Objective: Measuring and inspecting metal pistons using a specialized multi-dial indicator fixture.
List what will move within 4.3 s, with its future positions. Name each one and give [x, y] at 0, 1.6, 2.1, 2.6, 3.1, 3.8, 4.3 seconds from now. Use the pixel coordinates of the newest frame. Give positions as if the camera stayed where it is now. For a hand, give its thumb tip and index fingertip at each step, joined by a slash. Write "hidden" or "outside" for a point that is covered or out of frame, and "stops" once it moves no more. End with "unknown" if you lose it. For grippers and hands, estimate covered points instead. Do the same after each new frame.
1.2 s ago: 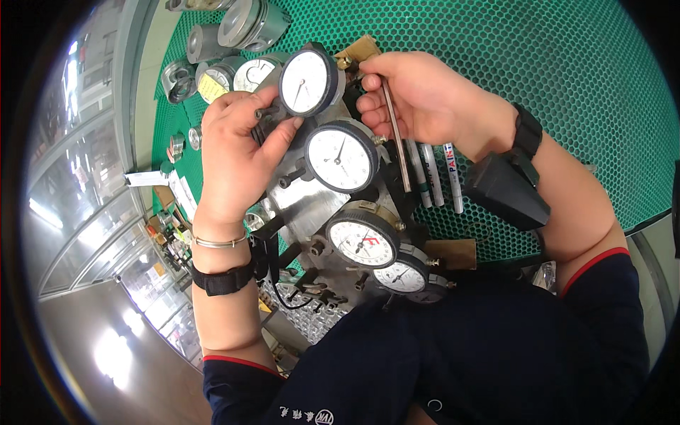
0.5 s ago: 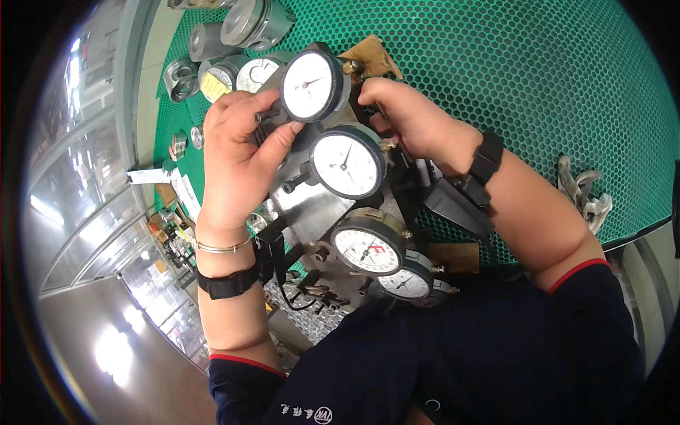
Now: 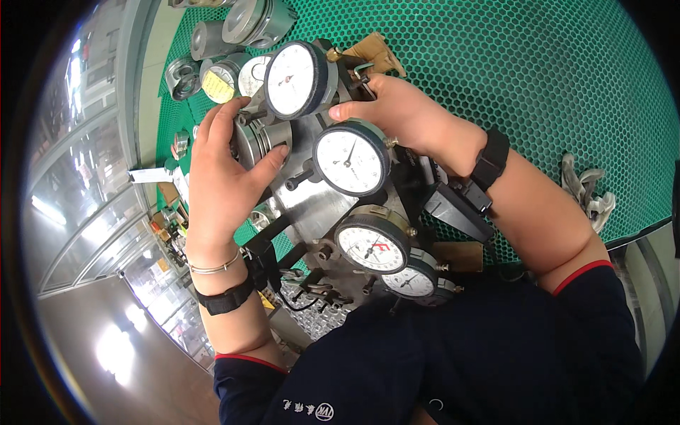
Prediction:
long metal hex key: [368, 88] [369, 90] [374, 83] [428, 17] [446, 41] [420, 51] [414, 52]
left hand: [273, 153]/[243, 100] [293, 131]/[268, 99] stops
right hand: [332, 114]/[332, 103] [333, 114]/[337, 106] [338, 102]/[338, 94] [421, 35]/[431, 42] [477, 17]/[468, 12] [459, 30]/[445, 26] [466, 5]/[444, 34]

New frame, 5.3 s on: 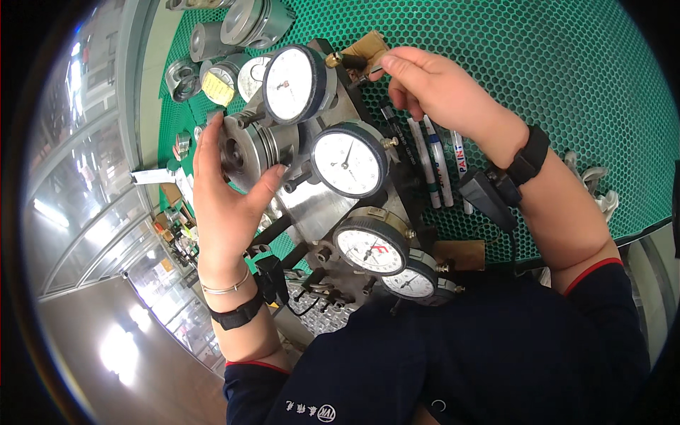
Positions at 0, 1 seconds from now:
long metal hex key: [377, 70] [393, 59]
left hand: [262, 169]/[221, 114] [273, 183]/[202, 126]
right hand: [384, 61]/[373, 79] [395, 55]/[400, 74]

